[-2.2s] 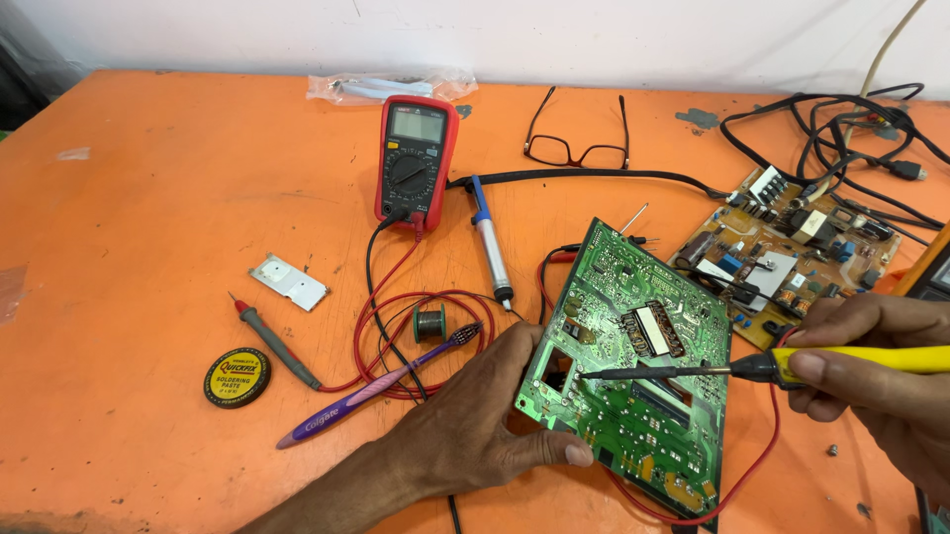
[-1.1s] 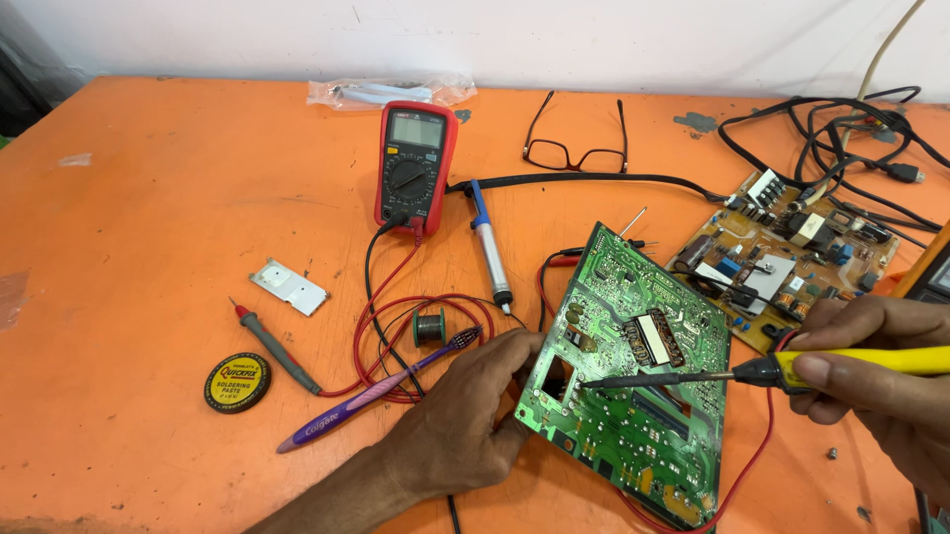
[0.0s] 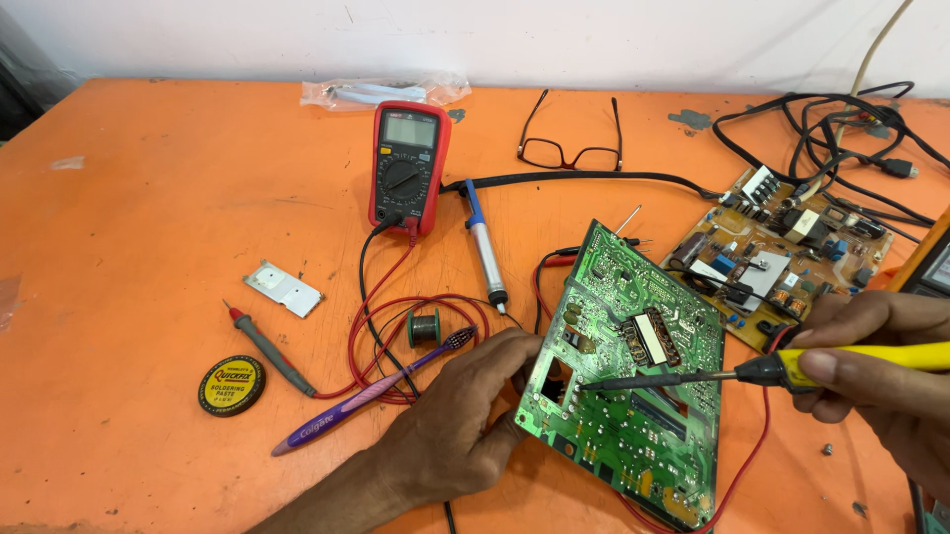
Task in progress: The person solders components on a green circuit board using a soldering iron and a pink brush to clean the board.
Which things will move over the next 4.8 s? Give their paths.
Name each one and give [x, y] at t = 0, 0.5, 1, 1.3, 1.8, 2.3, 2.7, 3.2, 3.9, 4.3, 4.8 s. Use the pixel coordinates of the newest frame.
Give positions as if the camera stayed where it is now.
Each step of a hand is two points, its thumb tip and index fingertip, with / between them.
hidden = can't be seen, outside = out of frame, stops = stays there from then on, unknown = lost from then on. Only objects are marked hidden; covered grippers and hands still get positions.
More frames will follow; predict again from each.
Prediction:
yellow soldering iron: [787, 368] [813, 374] [793, 386] [795, 385] [793, 385] [793, 382] [787, 380] [774, 377] [771, 382] stops
left hand: [521, 417]/[559, 365] [549, 416]/[565, 369] [549, 433]/[564, 375] [549, 431]/[564, 371] [552, 428]/[562, 378] [548, 425]/[561, 385] [542, 431]/[559, 375] [535, 424]/[547, 369] [530, 428]/[543, 375] stops
right hand: [817, 358]/[817, 351] [848, 360]/[858, 360] [827, 375]/[829, 364] [830, 377]/[834, 363] [827, 372]/[836, 367] [825, 360]/[824, 359] [824, 357]/[832, 366] [798, 362]/[795, 355] [797, 378]/[791, 358] [798, 376]/[789, 356] [792, 369]/[787, 355]

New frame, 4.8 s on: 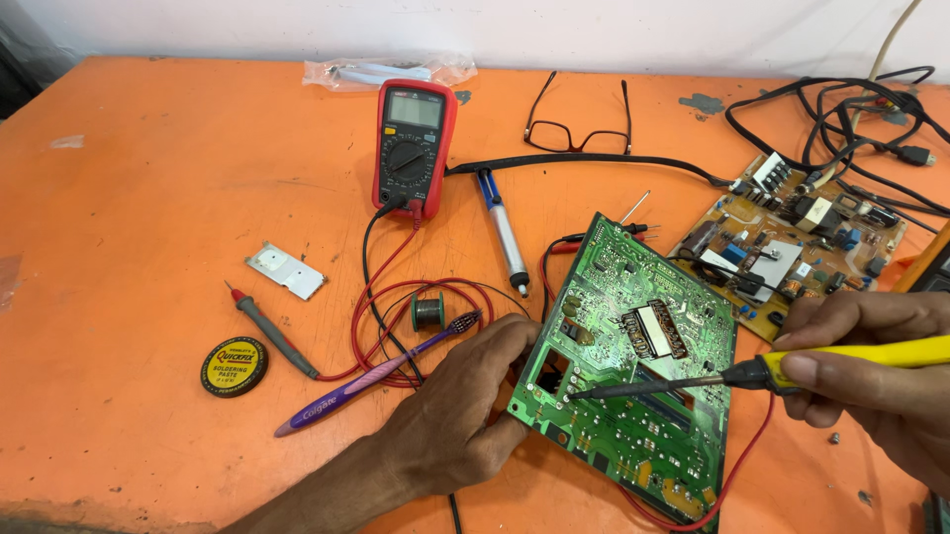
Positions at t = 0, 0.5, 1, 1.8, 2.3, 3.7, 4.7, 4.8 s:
green circuit board: [631, 365] [631, 365] [630, 366] [651, 378] [643, 402] stops
left hand: [534, 412]/[546, 364] [529, 408]/[541, 367] [535, 406]/[546, 368] [505, 418]/[553, 370] [526, 423]/[559, 387] [528, 427]/[552, 382] [512, 431]/[551, 370] [510, 431]/[553, 369]
right hand: [801, 361]/[795, 347] [802, 362]/[796, 347] [802, 362]/[795, 349] [800, 372]/[795, 355] [808, 382]/[808, 361] [791, 390]/[790, 356] [777, 377]/[781, 349] [782, 381]/[781, 352]

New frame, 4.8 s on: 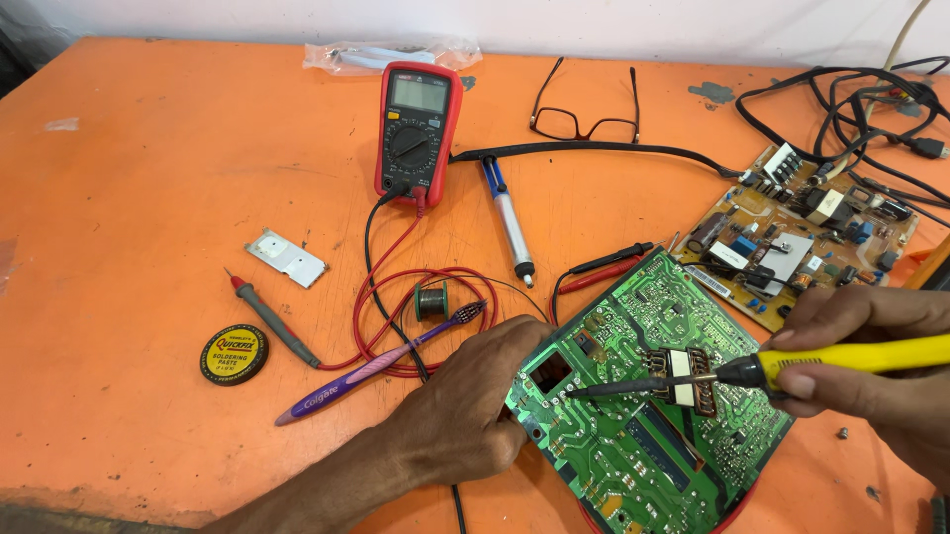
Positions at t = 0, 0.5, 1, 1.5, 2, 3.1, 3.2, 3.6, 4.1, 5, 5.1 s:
yellow soldering iron: [767, 369] [769, 373] [772, 382] [776, 379] [796, 393] [796, 398] [797, 397] [801, 396] [805, 395] [789, 390] [789, 393]
left hand: [517, 422]/[560, 359] [513, 420]/[557, 357] [520, 421]/[561, 357] [523, 422]/[556, 367] [541, 470]/[574, 380] [552, 469]/[568, 375] [553, 467]/[566, 377] [554, 467]/[569, 379] [555, 468]/[570, 379] [548, 474]/[562, 389] [555, 481]/[561, 394]
right hand: [793, 373]/[793, 344] [794, 383]/[793, 345] [796, 394]/[799, 356] [807, 387]/[804, 350] [831, 396]/[819, 358] [833, 400]/[829, 366] [833, 400]/[829, 367] [836, 402]/[834, 367] [844, 406]/[837, 371] [823, 415]/[821, 372] [823, 418]/[822, 373]

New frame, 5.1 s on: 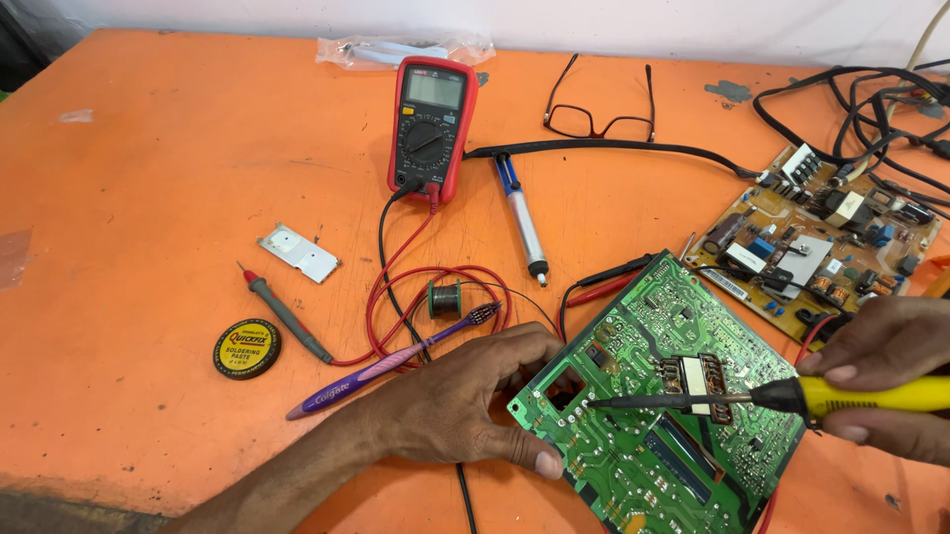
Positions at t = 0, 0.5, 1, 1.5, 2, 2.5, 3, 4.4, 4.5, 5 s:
yellow soldering iron: [806, 396] [804, 399] [813, 402] [820, 403] [812, 406] [828, 407] [829, 406] [828, 396] stops
right hand: [842, 422]/[842, 376] [833, 425]/[840, 381] [838, 425]/[848, 380] [838, 423]/[848, 380] [850, 427]/[862, 384] [863, 425]/[874, 382] [856, 422]/[868, 382] [878, 389]/[871, 359] [876, 393]/[866, 359] [879, 403]/[868, 370]

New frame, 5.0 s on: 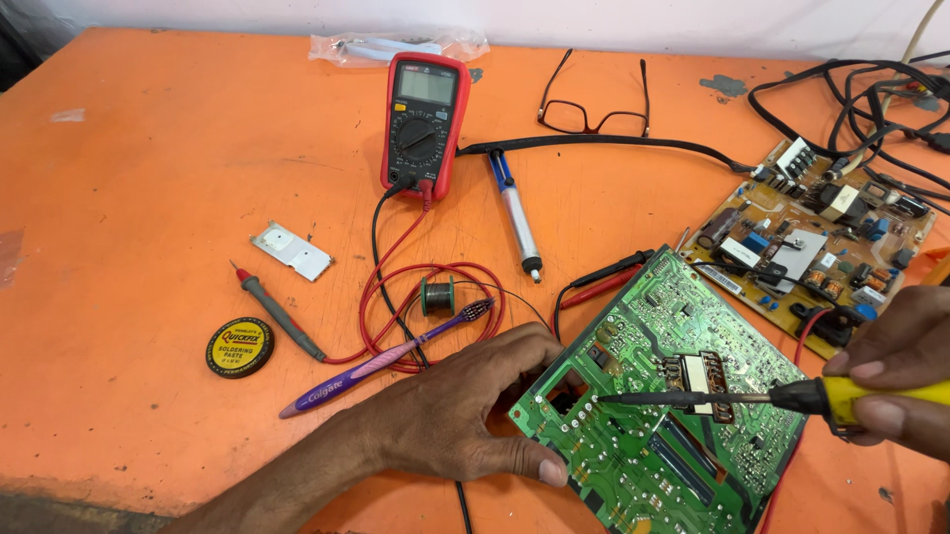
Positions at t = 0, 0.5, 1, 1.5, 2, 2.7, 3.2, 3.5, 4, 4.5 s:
green circuit board: [661, 400] [662, 399] [661, 399] [660, 399] [653, 403] [647, 413] [640, 420] [641, 420] [641, 423] [634, 427]
yellow soldering iron: [828, 396] [833, 393] [832, 394] [829, 398] [822, 402] [795, 396] [774, 380] [774, 382] [741, 379] [682, 378]
left hand: [561, 492]/[571, 395] [563, 490]/[572, 393] [564, 488]/[576, 392] [561, 492]/[577, 389] [549, 505]/[565, 393] [542, 512]/[556, 394] [535, 520]/[554, 404] [539, 516]/[555, 399] [534, 516]/[550, 402] [531, 517]/[547, 402]
right hand: [879, 403]/[869, 370] [878, 396]/[868, 363] [878, 397]/[870, 368] [865, 389]/[861, 366] [872, 401]/[866, 377] [818, 417]/[836, 374] [777, 383]/[806, 362] [787, 387]/[809, 369] [733, 379]/[742, 346] [681, 412]/[698, 367]

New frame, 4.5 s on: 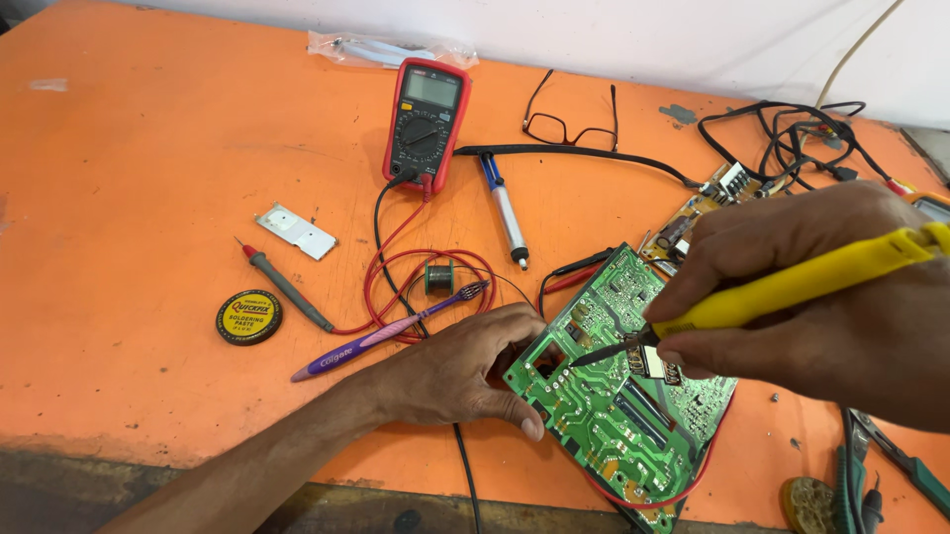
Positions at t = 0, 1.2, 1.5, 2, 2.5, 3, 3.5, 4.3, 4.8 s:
green circuit board: [620, 378] [616, 384] [621, 379] [625, 373] [636, 359] [645, 340] [640, 343] [637, 349] [634, 350]
yellow soldering iron: [665, 331] [680, 326] [710, 336] [722, 355] [757, 401] [783, 437] [764, 426] [753, 408] [743, 379]
left hand: [540, 448]/[542, 365] [536, 450]/[546, 365] [542, 444]/[545, 364] [554, 424]/[550, 357] [563, 412]/[565, 353] [583, 392]/[576, 342] [576, 403]/[571, 341] [558, 417]/[567, 341] [565, 424]/[566, 345]
right hand: [664, 356]/[678, 323] [674, 324]/[692, 309] [712, 332]/[726, 320] [732, 356]/[738, 338] [784, 385]/[778, 371] [785, 401]/[771, 401] [762, 387]/[746, 387] [757, 403]/[732, 408] [767, 368]/[762, 363]

